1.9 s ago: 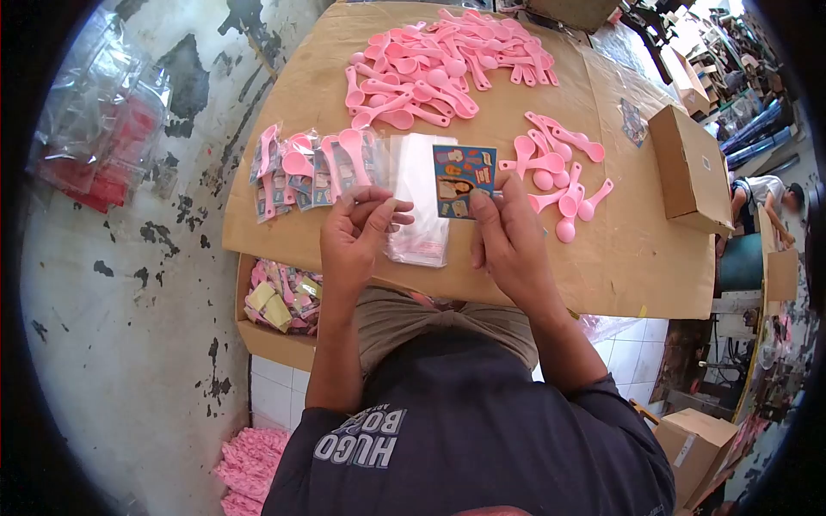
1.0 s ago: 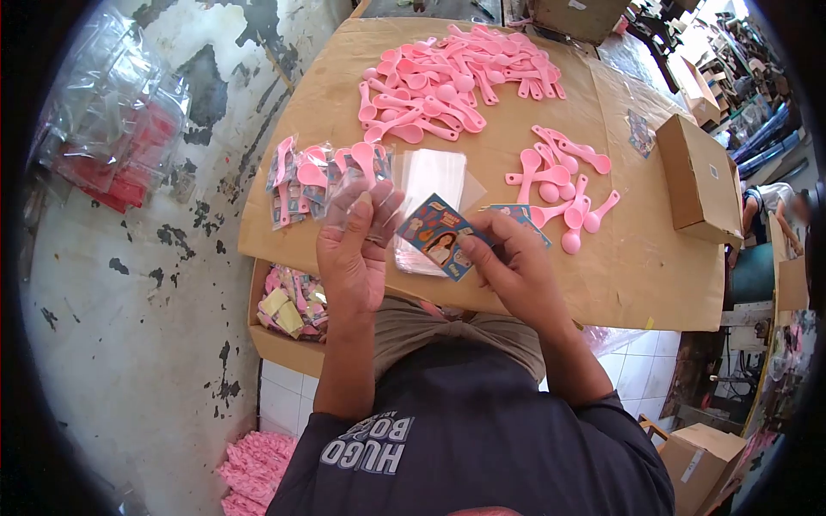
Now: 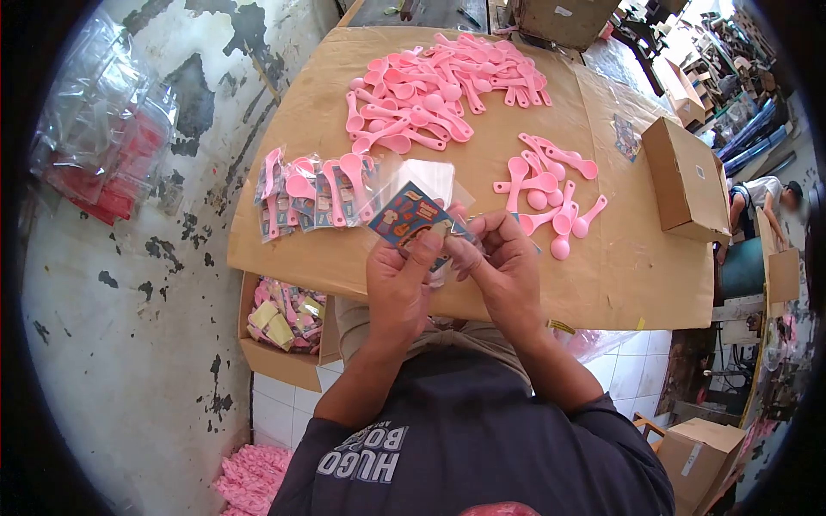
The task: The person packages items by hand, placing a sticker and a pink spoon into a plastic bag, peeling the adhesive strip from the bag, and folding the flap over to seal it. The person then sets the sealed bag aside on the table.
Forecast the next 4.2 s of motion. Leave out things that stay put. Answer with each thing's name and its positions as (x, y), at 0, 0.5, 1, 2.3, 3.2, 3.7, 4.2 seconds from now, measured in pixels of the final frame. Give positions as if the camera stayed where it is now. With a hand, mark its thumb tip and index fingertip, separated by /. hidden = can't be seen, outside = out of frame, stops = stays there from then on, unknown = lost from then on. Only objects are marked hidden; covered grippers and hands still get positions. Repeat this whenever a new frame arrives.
blue picture sticker: (419, 224) (443, 248) (453, 246) (353, 218) (389, 206) (438, 223) (451, 220)
clear plastic bag: (419, 224) (443, 248) (459, 250) (363, 228) (403, 212) (444, 233) (459, 238)
pink plastic spoon: (589, 217) (589, 217) (589, 217) (592, 224) (472, 252) (440, 215) (451, 212)
left hand: (431, 229)/(435, 202) (417, 213)/(399, 153) (466, 229)/(476, 179) (332, 204)/(350, 175) (369, 191)/(390, 157) (433, 203)/(456, 181) (447, 192)/(472, 181)
right hand: (455, 239)/(463, 230) (456, 253)/(460, 250) (465, 258)/(490, 256) (606, 223)/(603, 211) (506, 267)/(503, 254) (483, 260)/(498, 241) (530, 272)/(533, 253)

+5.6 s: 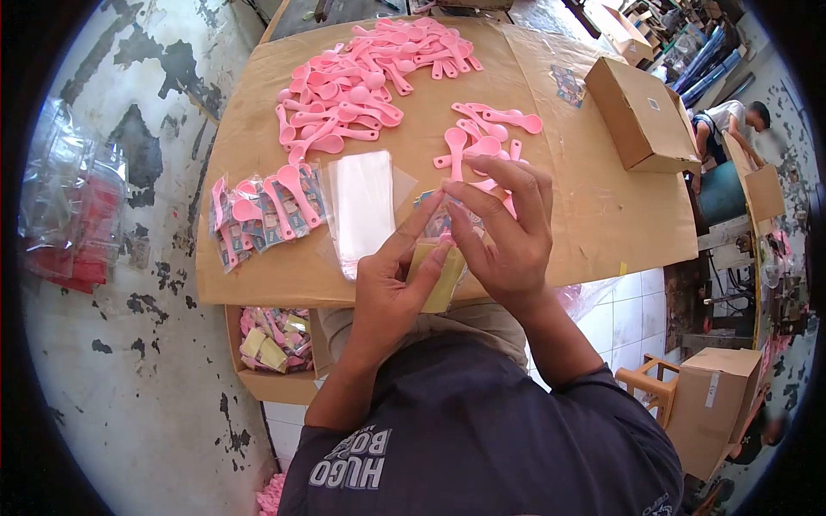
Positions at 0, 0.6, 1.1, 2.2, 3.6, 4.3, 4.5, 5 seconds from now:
blue picture sticker: (436, 273) (438, 271) (429, 238) (435, 244) (293, 195) stops
clear plastic bag: (436, 264) (442, 265) (429, 236) (435, 240) (293, 195) stops
pink plastic spoon: (444, 248) (446, 249) (425, 218) (434, 224) (292, 191) stops
blue picture sticker: (463, 231) (463, 231) (463, 231) (463, 231) (461, 232) (482, 212) (487, 212) (479, 218)
clear plastic bag: hidden hidden hidden hidden (366, 214) (367, 214) (367, 212) (327, 203)
left hand: (442, 249)/(431, 194) (447, 252)/(437, 207) (424, 208)/(429, 192) (429, 232)/(416, 203) (358, 224)/(326, 238) (338, 212)/(337, 214) (343, 211)/(343, 219) (322, 207)/(316, 202)
right hand: (460, 203)/(460, 177) (554, 157)/(560, 151) (468, 202)/(459, 191) (458, 223)/(460, 192) (458, 237)/(488, 205) (489, 202)/(496, 184) (495, 202)/(502, 184) (489, 211)/(493, 195)

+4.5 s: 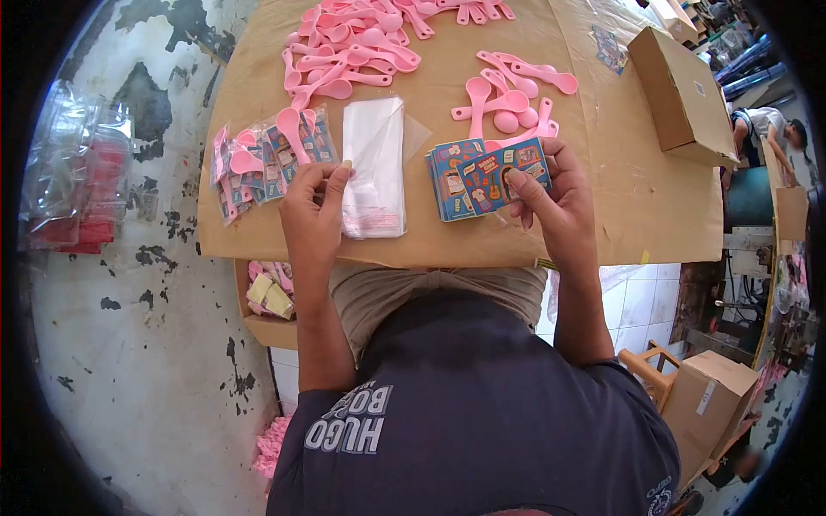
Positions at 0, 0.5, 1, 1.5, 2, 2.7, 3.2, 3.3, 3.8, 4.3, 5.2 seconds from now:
blue picture sticker: (506, 177) (495, 183) (498, 186) (505, 189) (501, 192) (497, 195) (484, 186) (479, 186) (467, 199) (480, 224) (481, 277)
clear plastic bag: (372, 165) (327, 154) (326, 179) (351, 191) (351, 185) (315, 174) (325, 157) (333, 159) (406, 196) (414, 198) (420, 234)
left hand: (343, 164)/(345, 171) (320, 159)/(316, 153) (313, 163)/(335, 160) (328, 163)/(348, 169) (331, 167)/(342, 168) (309, 168)/(321, 161) (346, 158)/(350, 128) (358, 157)/(361, 127) (412, 184)/(414, 151) (406, 197)/(406, 166) (448, 250)/(453, 218)
right hand: (515, 168)/(526, 147) (507, 177)/(514, 159) (512, 177)/(518, 166) (519, 180)/(527, 173) unknown

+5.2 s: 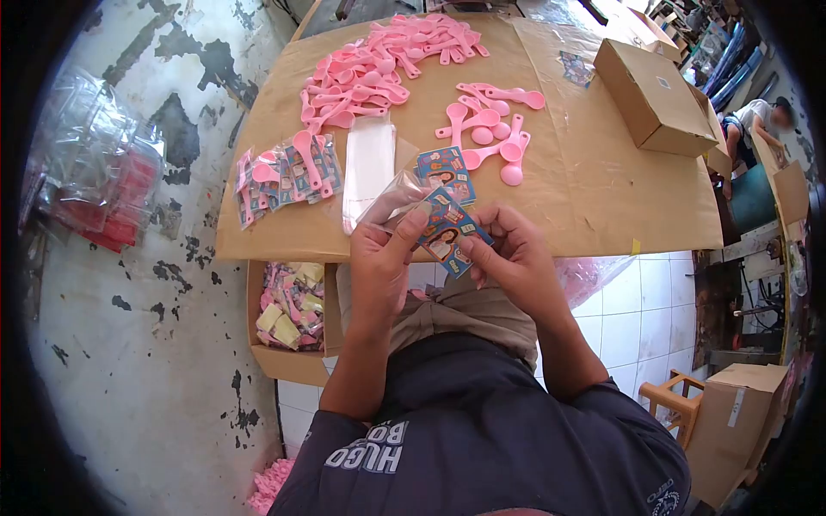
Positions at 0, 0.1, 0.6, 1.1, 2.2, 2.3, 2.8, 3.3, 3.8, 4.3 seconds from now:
blue picture sticker: (449, 232) (455, 239) (459, 215) (451, 187) (344, 190) (337, 190) (350, 180) (344, 196) (293, 199) (319, 157)
clear plastic bag: (398, 204) (406, 206) (443, 207) (460, 193) (364, 198) (357, 198) (371, 190) (366, 205) (312, 204) (336, 159)
pink plastic spoon: (519, 95) (519, 95) (519, 95) (519, 95) (519, 95) (519, 95) (508, 97) (498, 99) (503, 104) (439, 189)
left hand: (419, 209)/(425, 189) (417, 210)/(423, 188) (460, 220)/(462, 196) (477, 196)/(463, 150) (316, 149)/(328, 132) (306, 154)/(318, 136) (322, 146)/(332, 130) (318, 161)/(331, 147) (262, 175)/(274, 155) (282, 139)/(297, 116)
right hand: (466, 237)/(467, 230) (472, 244)/(472, 237) (498, 229)/(504, 223) (488, 195)/(480, 191) (520, 149)/(519, 141) (536, 129)/(533, 119) (499, 91)/(484, 80) (499, 97)/(487, 89) (545, 97)/(546, 92) (485, 177)/(488, 171)

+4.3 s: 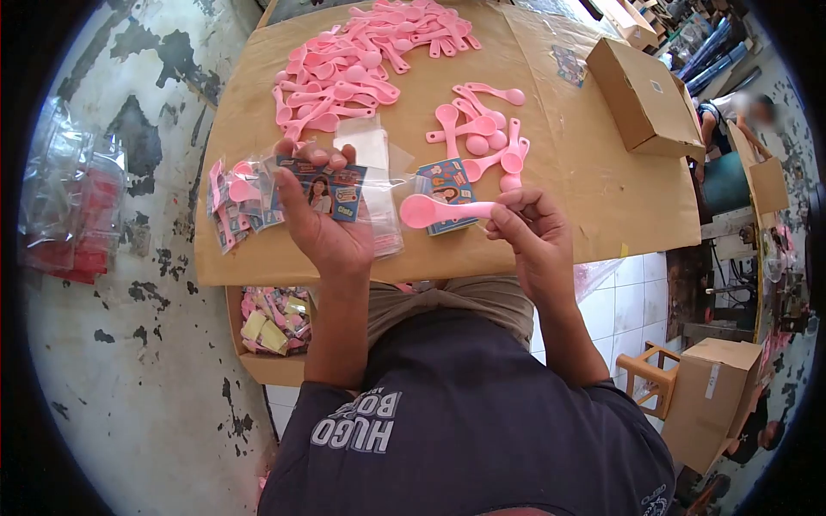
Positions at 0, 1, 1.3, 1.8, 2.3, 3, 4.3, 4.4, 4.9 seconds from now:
blue picture sticker: (320, 191) (406, 193) (427, 208) (461, 218) (470, 238) (467, 246) (443, 225) (448, 224) (475, 231)
clear plastic bag: (341, 192) (421, 209) (440, 229) (461, 215) (472, 229) (473, 235) (445, 221) (449, 220) (475, 231)
pink plastic spoon: (445, 210) (399, 177) (425, 192) (462, 256) hidden hidden (452, 199) (458, 197) hidden
left hand: (273, 173)/(287, 140) (389, 161)/(410, 130) (412, 160)/(450, 140) (467, 199)/(468, 167) (476, 217)/(466, 155) (475, 229)/(462, 168) (445, 207)/(446, 186) (448, 203)/(451, 183) (455, 203)/(461, 189)
right hand: (502, 207)/(503, 199) (468, 238)/(484, 184) (466, 213)/(449, 197) (476, 212)/(484, 165) (501, 179)/(507, 153) (566, 144)/(567, 132) (542, 192)/(535, 186) (510, 193)/(499, 184) (507, 201)/(502, 190)

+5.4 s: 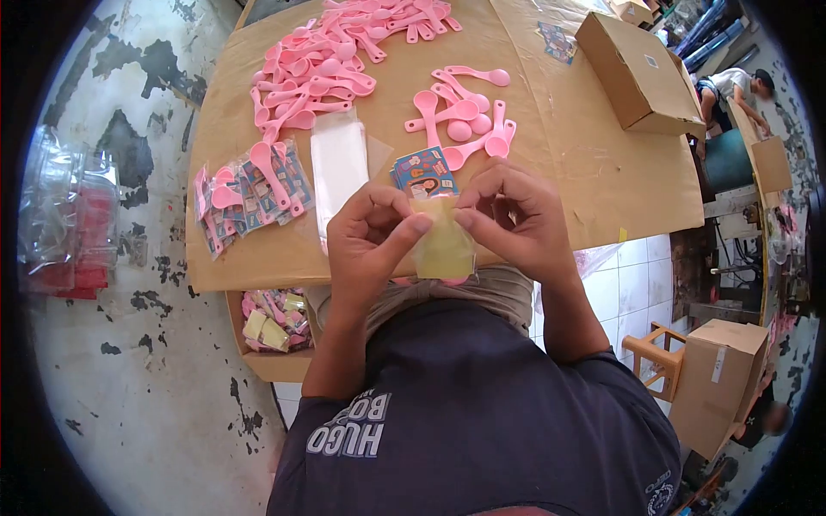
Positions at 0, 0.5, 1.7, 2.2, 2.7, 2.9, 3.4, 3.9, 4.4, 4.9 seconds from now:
blue picture sticker: (270, 178) (270, 178) (270, 178) (260, 188) (252, 196) (249, 207) (222, 281) hidden hidden hidden
clear plastic bag: (270, 178) (270, 178) (270, 178) (260, 188) (252, 196) (249, 207) (222, 281) hidden hidden hidden
pink plastic spoon: (270, 174) (270, 174) (270, 174) (257, 185) (247, 194) (245, 205) (219, 280) hidden hidden hidden
blue picture sticker: (441, 239) (427, 225) (236, 197) (231, 197) (228, 196) (226, 207) (200, 274) hidden hidden hidden
clear plastic bag: (441, 239) (427, 222) (236, 197) (231, 197) (228, 196) (226, 207) (200, 274) hidden hidden hidden
pink plastic spoon: hidden hidden (234, 187) (228, 185) (224, 184) (223, 194) (198, 264) hidden hidden hidden
pile of bagged pink spoons: (228, 204) (228, 204) (228, 204) (228, 204) (209, 209) (209, 216) (207, 277) hidden hidden hidden
bagged pink spoon with sticker: (293, 179) (293, 179) (293, 179) (293, 179) (293, 179) (293, 179) (293, 179) (293, 179) (288, 171) (197, 277)
left hand: (415, 213)/(408, 203) (411, 207)/(389, 162) (222, 198)/(219, 186) (289, 176)/(260, 133) (248, 181)/(211, 150) (246, 194)/(214, 163) (220, 271)/(196, 230) (192, 295)/(159, 261) (288, 212)/(281, 174) (208, 284)/(204, 274)
right hand: (466, 212)/(468, 205) (435, 211)/(444, 172) (488, 205)/(493, 208) (476, 216)/(482, 217) (481, 216)/(484, 216) (470, 213)/(474, 213) (471, 215)/(475, 218) (456, 224)/(461, 226) (474, 229)/(477, 228) (484, 226)/(488, 227)

